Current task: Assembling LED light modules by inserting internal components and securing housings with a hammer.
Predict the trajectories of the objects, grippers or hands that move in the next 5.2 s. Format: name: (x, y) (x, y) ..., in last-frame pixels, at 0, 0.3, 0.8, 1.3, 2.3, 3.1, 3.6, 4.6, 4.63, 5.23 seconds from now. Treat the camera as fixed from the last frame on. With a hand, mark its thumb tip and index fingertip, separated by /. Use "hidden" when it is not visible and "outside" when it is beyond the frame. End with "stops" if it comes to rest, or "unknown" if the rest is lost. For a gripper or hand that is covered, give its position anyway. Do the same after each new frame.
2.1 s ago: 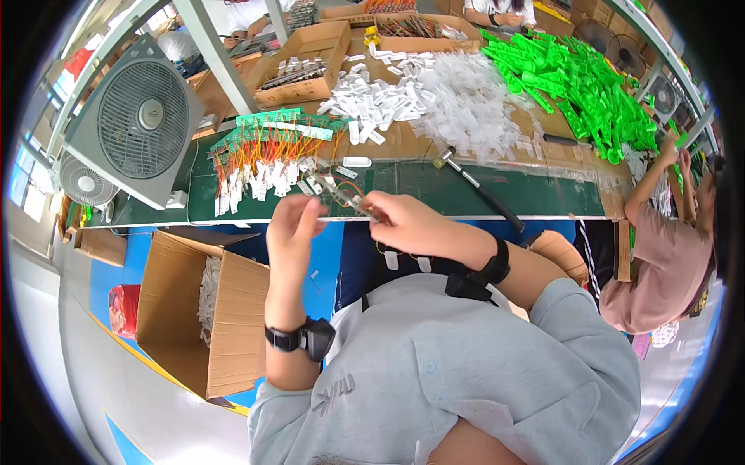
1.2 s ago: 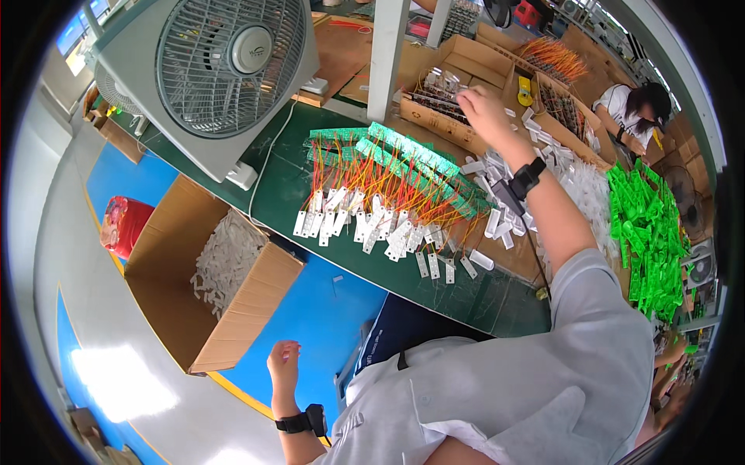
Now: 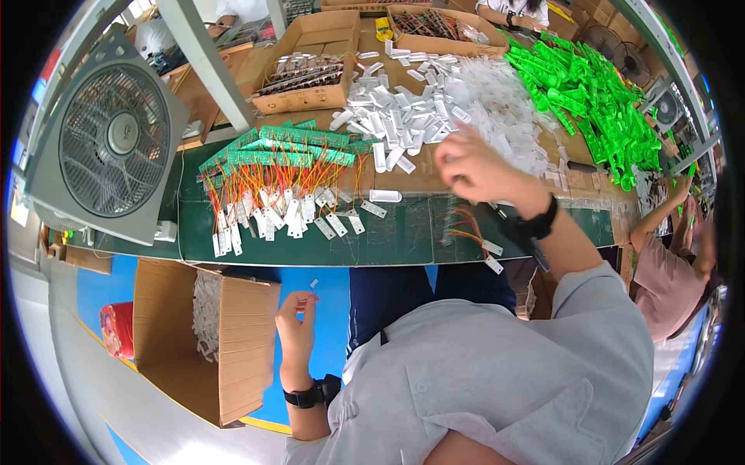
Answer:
green circuit board with wired LED plates: (449, 219) (390, 218) (389, 204) (377, 220) (392, 199) stops
white plastic LED housing: hidden hidden hidden (515, 214) hidden (448, 247) (442, 254) (450, 237) (452, 234) (446, 259)
white plastic LED housing: hidden hidden hidden (506, 180) (514, 205) stops
left hand: (308, 298)/(311, 296) (323, 295)/(323, 292) (389, 243)/(376, 229) (375, 247)/(367, 234) (435, 236)/(431, 236) (430, 228)/(425, 237) (427, 229)/(423, 241) (437, 240)/(428, 246) (436, 241)/(428, 245) (438, 237)/(432, 232)
right hand: (454, 183)/(457, 184) (380, 170)/(375, 163) (389, 142)/(384, 121) (516, 178)/(514, 169) (462, 243)/(458, 228) (458, 252)/(458, 242) (449, 264)/(451, 254) (457, 238)/(457, 233) (457, 236)/(457, 231) (453, 260)/(455, 257)

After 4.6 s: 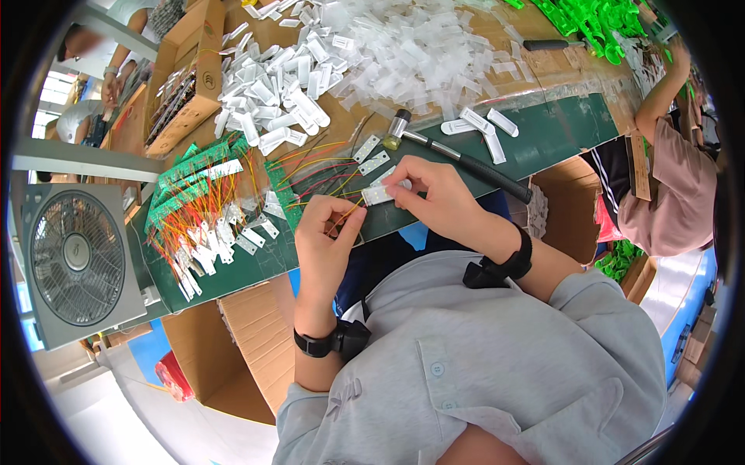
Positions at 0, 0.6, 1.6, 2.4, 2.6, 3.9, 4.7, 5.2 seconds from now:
white plastic LED housing: (384, 193) (388, 223) (393, 212) stops
white plastic LED housing: (477, 120) (477, 120) (380, 183) (366, 174) (367, 179) (382, 188) (382, 188) hidden
white plastic LED housing: (458, 127) (458, 127) (458, 127) (458, 127) (458, 127) (457, 128) (356, 170) (359, 174)
left hand: (364, 212)/(357, 219) (366, 204)/(357, 202) (364, 197)/(351, 200) (351, 198)/(341, 199) (343, 196)/(337, 196) (325, 178)/(325, 179) (335, 182)/(326, 202) (341, 184)/(328, 203)
right hand: (387, 195)/(387, 189) (395, 225)/(394, 221) (380, 162)/(381, 187) (370, 179)/(370, 178) (368, 183)/(365, 179) (456, 135)/(456, 124) (369, 169)/(348, 150) (369, 164)/(350, 160)

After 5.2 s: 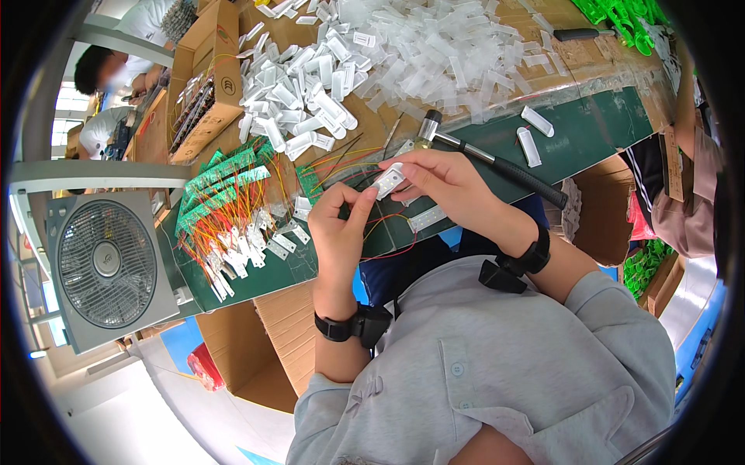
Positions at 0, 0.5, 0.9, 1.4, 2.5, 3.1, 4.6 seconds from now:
white plastic LED housing: (390, 179) (393, 180) (385, 184) (385, 187) (383, 206) (403, 164) (403, 164)
white plastic LED housing: (529, 148) (529, 148) (529, 148) (529, 148) (529, 148) (529, 148) (383, 176)
left hand: (372, 189)/(358, 208) (374, 188)/(357, 203) (370, 193)/(356, 207) (368, 194)/(357, 206) (361, 178)/(355, 173) (326, 171)/(326, 161) (372, 187)/(364, 168)
right hand: (400, 170)/(380, 165) (393, 182)/(385, 169) (400, 174)/(379, 164) (395, 184)/(381, 174) (399, 209)/(391, 204) (402, 172)/(392, 161) (384, 179)/(381, 175)

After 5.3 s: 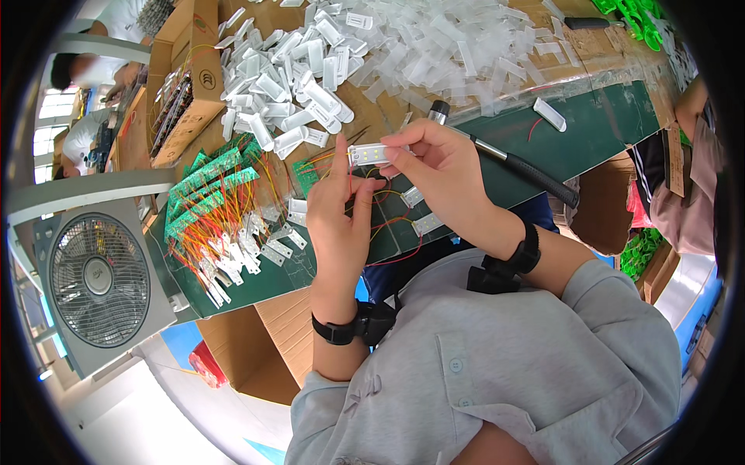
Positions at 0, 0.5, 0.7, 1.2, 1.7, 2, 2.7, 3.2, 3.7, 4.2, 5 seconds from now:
green circuit board with wired LED plates: (307, 180) (307, 180) (307, 180) (307, 180) (307, 180) (307, 180) (307, 180) (307, 180) (307, 180) (307, 180) (316, 205)
white plastic LED housing: (370, 155) (368, 162) (371, 193) (376, 204) (397, 145) stops
white plastic LED housing: (549, 114) (549, 114) (549, 114) (549, 114) (549, 114) (546, 111) (385, 167) (392, 154) (372, 152) (367, 159) (388, 129)
left hand: (360, 182)/(333, 139) (360, 179)/(335, 136) (348, 178)/(347, 146) (360, 160)/(358, 148) (306, 157)/(307, 148) (326, 151)/(332, 153) (352, 168)/(351, 159) (367, 181)/(372, 168) (351, 170)/(337, 148) (357, 176)/(344, 149) (332, 228)/(334, 218)
right hand: (387, 152)/(382, 143) (386, 155)/(380, 152) (387, 180)/(379, 177) (386, 199)/(382, 197) (408, 126)/(403, 119) (548, 116)/(553, 100) (397, 161)/(390, 142) (391, 160)/(385, 148) (383, 149)/(387, 142) (379, 154)/(384, 153) (418, 75)/(421, 66)

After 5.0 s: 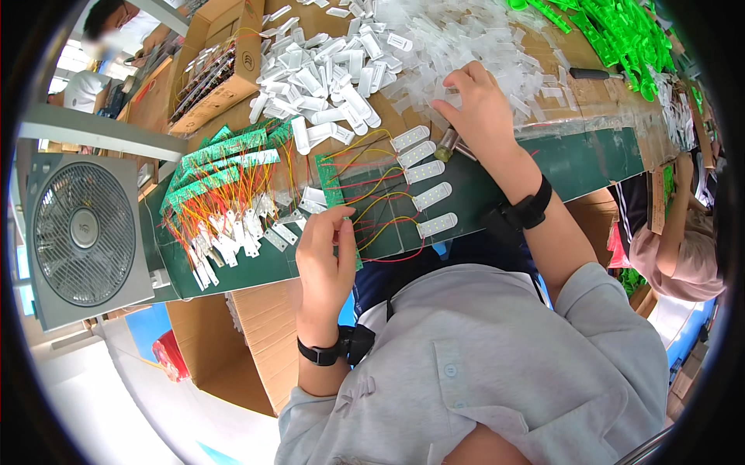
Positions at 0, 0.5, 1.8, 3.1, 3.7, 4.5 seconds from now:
hammer with black handle: (468, 152) (468, 152) (468, 152) (485, 162) (497, 243) (524, 197)
green circuit board with wired LED plates: (333, 195) (338, 213) stops
translucent plastic cover: hidden (487, 99) (440, 218) (446, 217) (439, 221) hidden
left hand: (343, 219)/(347, 211) (340, 256)/(339, 244) (425, 238)/(430, 217) (429, 235)/(429, 221) (427, 236)/(421, 209) (441, 234)/(439, 226)
right hand: (440, 99)/(444, 92) (480, 101)/(485, 93) (454, 250)/(444, 235) (482, 164)/(490, 156) (494, 239)/(496, 229) (489, 131)/(498, 117)

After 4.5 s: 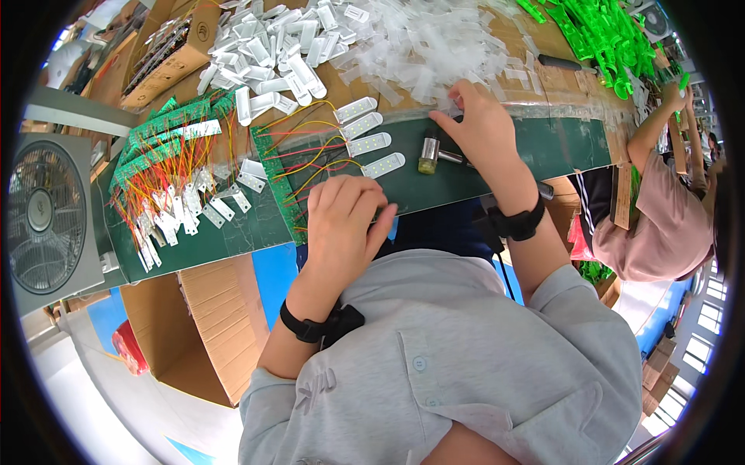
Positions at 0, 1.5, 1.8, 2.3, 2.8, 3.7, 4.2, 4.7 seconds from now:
hammer with black handle: (466, 162) (466, 162) (466, 162) (477, 171) (461, 213) (484, 162) stops
white plastic LED housing: (383, 165) (386, 190) (385, 191) (388, 189) (389, 189) (392, 214) hidden hidden
white plastic LED housing: (369, 144) (369, 144) (369, 144) (369, 144) (369, 144) (369, 144) (365, 146) (372, 176)
translucent plastic cover: (452, 102) (386, 190) (385, 190) (390, 188) (390, 187) (394, 212) hidden hidden
translucent plastic cover: hidden hidden hidden hidden hidden (475, 94) (392, 166) (371, 176)
left hand: (386, 212)/(383, 203) (366, 207)/(371, 174) (366, 207)/(367, 180) (367, 208)/(372, 191) (366, 209)/(371, 191) (380, 220)/(375, 211) (358, 191)/(357, 181) (351, 195)/(355, 175)
right hand: (444, 108)/(455, 95) (401, 199)/(399, 190) (397, 197)/(394, 189) (450, 167)/(453, 151) (440, 199)/(426, 167) (488, 107)/(471, 88) (394, 164)/(384, 152) (386, 201)/(377, 193)

